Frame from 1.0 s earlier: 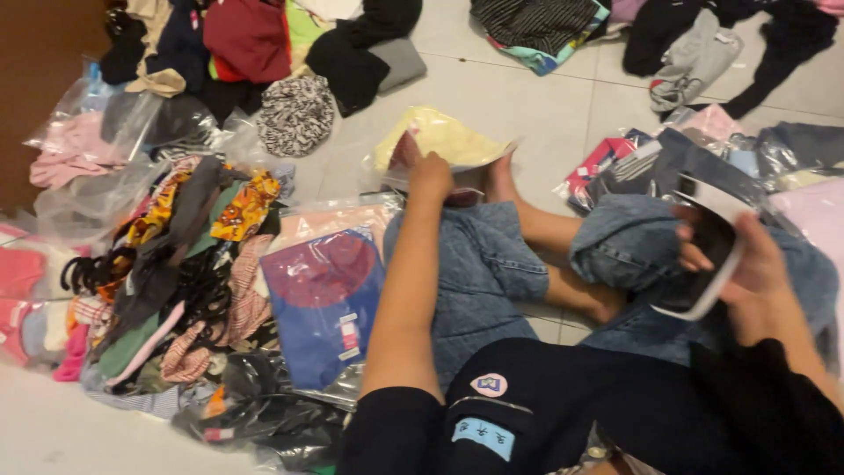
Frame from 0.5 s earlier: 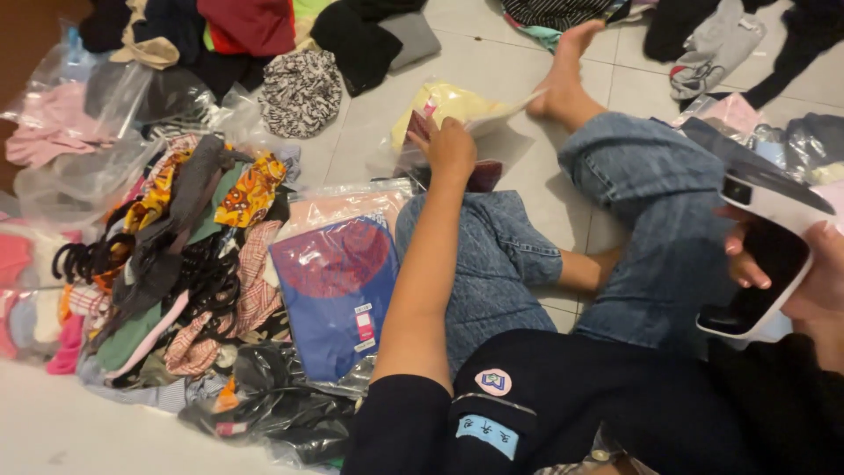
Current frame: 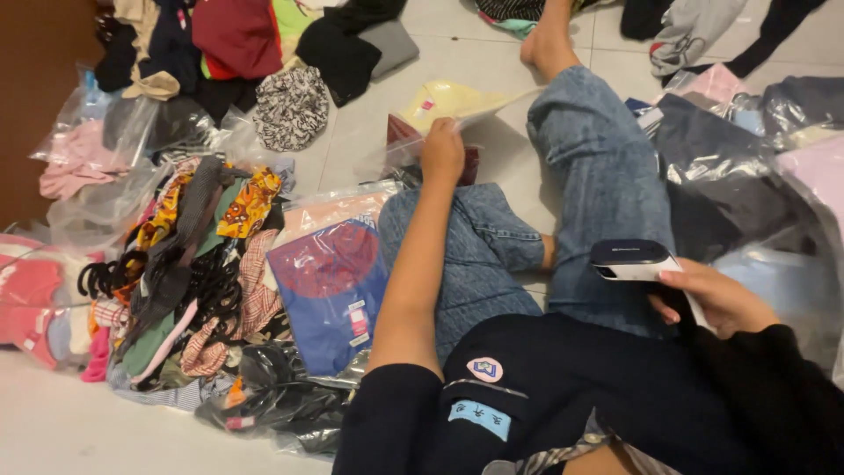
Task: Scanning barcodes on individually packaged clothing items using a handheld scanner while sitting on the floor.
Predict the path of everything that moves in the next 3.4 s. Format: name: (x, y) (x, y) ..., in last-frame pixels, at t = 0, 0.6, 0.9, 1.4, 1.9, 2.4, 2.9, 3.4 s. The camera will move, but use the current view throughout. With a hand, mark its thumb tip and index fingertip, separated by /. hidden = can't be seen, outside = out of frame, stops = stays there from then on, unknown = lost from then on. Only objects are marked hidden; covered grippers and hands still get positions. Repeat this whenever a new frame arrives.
black and white barcode scanner: (646, 273) (685, 260) (660, 253) (674, 250) (690, 269) (633, 263) (607, 254) (602, 259)
pale yellow garment in plastic bag: (455, 106) (597, 212) (592, 220) (601, 222) (494, 117) (531, 211) stops
left hand: (456, 129)/(458, 122) (584, 291)/(595, 271) (603, 307)/(599, 293) (552, 211)/(582, 225) (477, 148)/(491, 137) (508, 217)/(524, 211) (512, 223)/(515, 201) (506, 213)/(511, 196)
right hand: (661, 274)/(628, 279) (711, 246)/(665, 220) (647, 237)/(645, 248) (698, 262)/(649, 230) (694, 275)/(663, 253) (607, 288)/(631, 295) (590, 276)/(616, 283) (586, 281)/(611, 283)

